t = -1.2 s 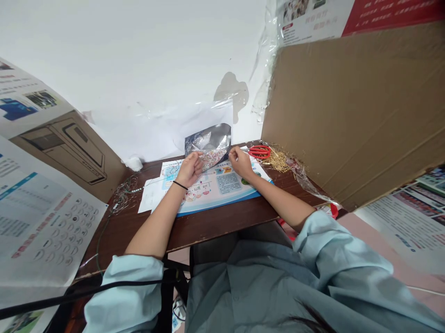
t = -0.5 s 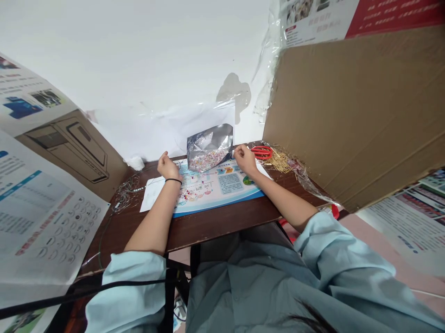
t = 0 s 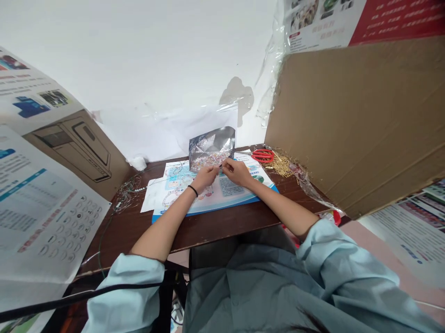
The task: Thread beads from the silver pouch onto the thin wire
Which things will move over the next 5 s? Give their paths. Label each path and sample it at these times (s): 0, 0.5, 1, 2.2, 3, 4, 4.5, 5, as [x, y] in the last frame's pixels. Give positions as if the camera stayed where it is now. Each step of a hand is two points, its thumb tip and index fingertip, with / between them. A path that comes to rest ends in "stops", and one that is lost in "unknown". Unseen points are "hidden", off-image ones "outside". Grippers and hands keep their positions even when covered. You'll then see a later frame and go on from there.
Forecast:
thin beading wire: [220, 166] [212, 158] [224, 158] [235, 152] [228, 169] [222, 166] stops
left hand: [224, 165]/[215, 174] [191, 154]/[191, 162] [205, 149]/[216, 159] [204, 162]/[208, 162] [204, 169]/[207, 173] [224, 170]/[221, 167] [224, 168]/[221, 167] [222, 166]/[221, 165]
right hand: [224, 168]/[223, 170] [234, 162]/[232, 163] [232, 158]/[233, 162] [237, 149]/[240, 153] [228, 174]/[230, 174] [225, 165]/[222, 166] [224, 166]/[225, 170] [225, 166]/[225, 169]

